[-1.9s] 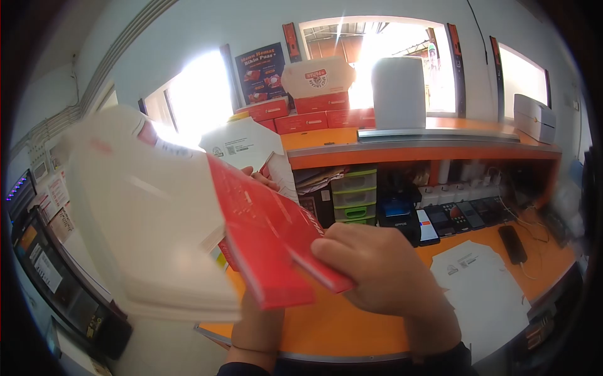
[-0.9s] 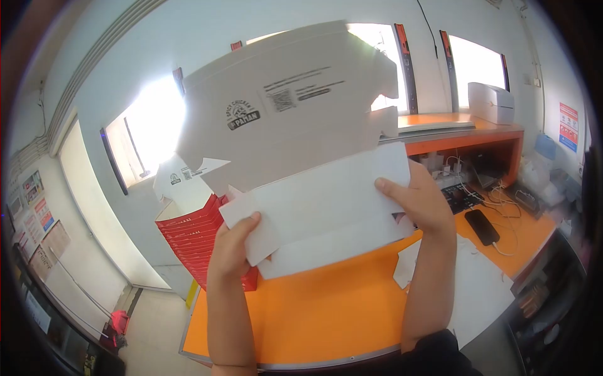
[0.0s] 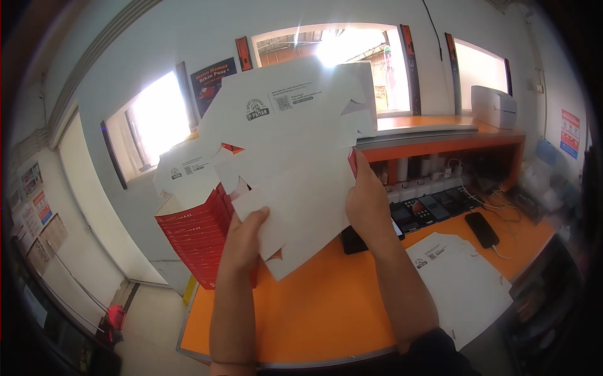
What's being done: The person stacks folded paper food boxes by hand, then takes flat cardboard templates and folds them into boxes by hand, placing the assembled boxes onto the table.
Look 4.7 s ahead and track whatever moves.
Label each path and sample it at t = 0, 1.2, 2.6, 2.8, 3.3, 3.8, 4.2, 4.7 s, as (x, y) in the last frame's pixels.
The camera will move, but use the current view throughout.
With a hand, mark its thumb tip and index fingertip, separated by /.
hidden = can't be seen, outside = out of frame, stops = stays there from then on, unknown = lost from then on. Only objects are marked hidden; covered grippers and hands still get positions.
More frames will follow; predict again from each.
bundle of flat red-and-white box templates: (287, 155) (281, 159) (282, 149) (263, 154) (289, 158) (284, 160) (282, 172) (280, 190)
left hand: (265, 208)/(264, 197) (228, 213)/(235, 197) (234, 196)/(234, 184) (232, 192)/(222, 180) (260, 206)/(260, 190) (245, 197)/(242, 185) (234, 199)/(236, 195) (217, 193)/(226, 181)
right hand: (357, 179)/(355, 154) (364, 169)/(348, 162) (344, 188)/(336, 163) (325, 209)/(313, 178) (338, 176)/(363, 149) (341, 187)/(335, 173) (339, 191)/(331, 183) (351, 189)/(343, 182)

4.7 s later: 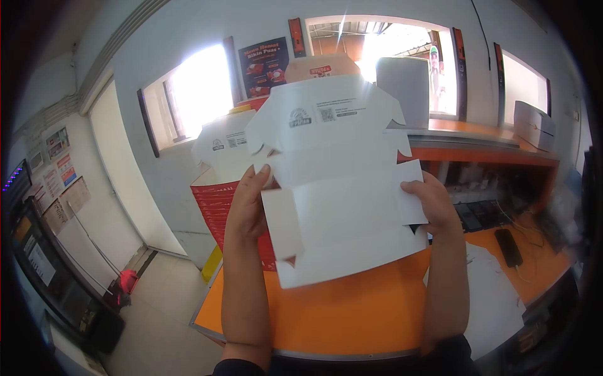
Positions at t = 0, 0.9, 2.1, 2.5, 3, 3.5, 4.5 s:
bundle of flat red-and-white box templates: (334, 174) (353, 186) (345, 180) (353, 175) (333, 190) (360, 163) (377, 160)
left hand: (268, 168)/(277, 157) (295, 181)/(302, 173) (295, 176)/(292, 158) (297, 182)/(288, 153) (284, 171)/(280, 149) (299, 172)/(293, 152) (298, 171)/(299, 164)
right hand: (405, 184)/(396, 176) (426, 175)/(416, 155) (399, 184)/(397, 185) (408, 203)/(406, 191) (382, 218)/(368, 197) (412, 180)/(408, 177) (429, 186)/(424, 183)

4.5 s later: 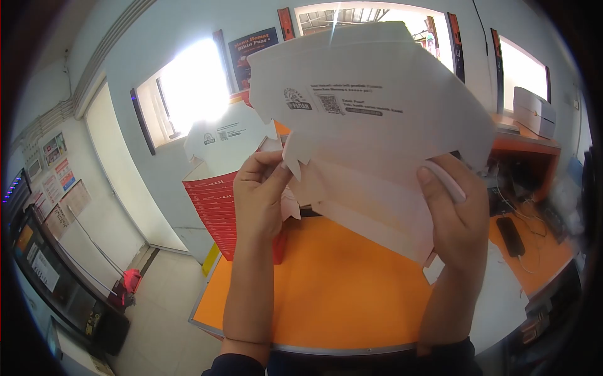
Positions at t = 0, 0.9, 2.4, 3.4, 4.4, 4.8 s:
bundle of flat red-and-white box templates: (366, 146) (363, 173) (409, 169) (336, 168) (346, 174) (347, 164)
left hand: (285, 160)/(286, 153) (313, 191)/(311, 179) (365, 205)/(360, 167) (271, 162)/(279, 157) (279, 164)/(284, 157) (279, 164)/(288, 151)
right hand: (423, 172)/(417, 169) (440, 177)/(433, 177) (444, 146)/(446, 116) (425, 214)/(411, 187) (395, 241)/(389, 197) (391, 206)/(397, 180)

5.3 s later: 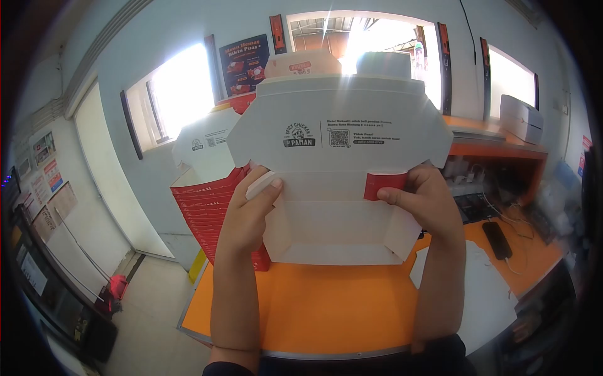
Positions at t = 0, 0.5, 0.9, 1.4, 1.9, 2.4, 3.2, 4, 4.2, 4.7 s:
bundle of flat red-and-white box templates: (337, 179) (336, 178) (305, 151) (285, 132) (295, 143) (316, 157) (331, 151) (328, 153) (303, 122) (277, 120)
left hand: (277, 177)/(284, 182) (277, 176)/(286, 174) (241, 166)/(250, 153) (219, 165)/(229, 149) (227, 166)/(238, 154) (225, 166)/(245, 153) (228, 172)/(272, 144) (262, 176)/(282, 159) (242, 177)/(264, 155) (229, 202)/(258, 169)
right hand: (379, 195)/(381, 188) (384, 200)/(381, 185) (433, 167)/(406, 138) (416, 170)/(394, 152) (413, 156)/(404, 136) (423, 155)/(414, 137) (434, 150)/(430, 134) (433, 149)/(459, 115) (342, 221)/(367, 151) (323, 219)/(325, 193)

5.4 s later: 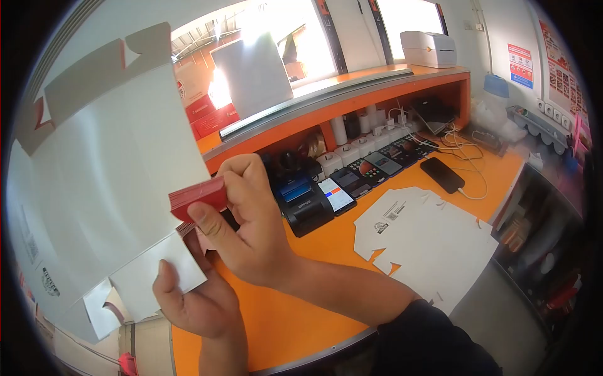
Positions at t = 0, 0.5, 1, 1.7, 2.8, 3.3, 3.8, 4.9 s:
bundle of flat red-and-white box templates: (104, 188) (119, 192) (115, 181) (167, 158) (232, 190) (218, 182) (396, 141) (437, 251)
left hand: (157, 267)/(158, 219) (186, 249)/(177, 217) (165, 244)/(160, 218) (140, 232)/(148, 217) (173, 233)/(163, 198) (146, 242)/(146, 204) (57, 295)/(56, 246) (58, 322)/(47, 296)
right hand: (193, 210)/(203, 200) (215, 179)/(222, 176) (202, 182)/(216, 150) (201, 224)/(199, 215) (280, 148)/(281, 125) (300, 119)/(292, 118) (453, 132)/(437, 120) (413, 264)/(424, 255)

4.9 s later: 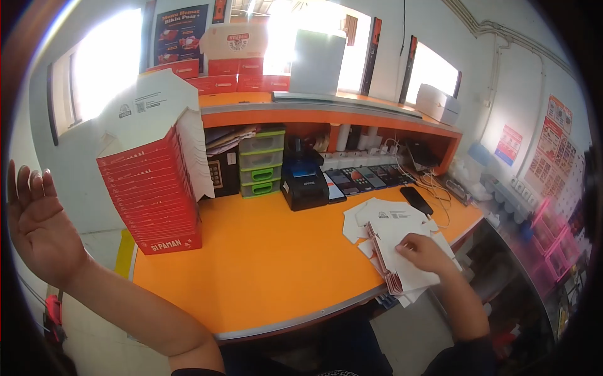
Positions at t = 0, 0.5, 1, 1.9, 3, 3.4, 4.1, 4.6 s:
single red-and-white box template: hidden (411, 249) (411, 249) (441, 202) (213, 52) (179, 54) (198, 42) (220, 51)
right hand: (398, 248)/(404, 246) (379, 254)/(392, 257) (382, 256)/(392, 255) (452, 199)/(443, 195) (267, 129)/(259, 124) (291, 139)/(290, 124) (285, 127)/(295, 129) (276, 133)/(284, 128)

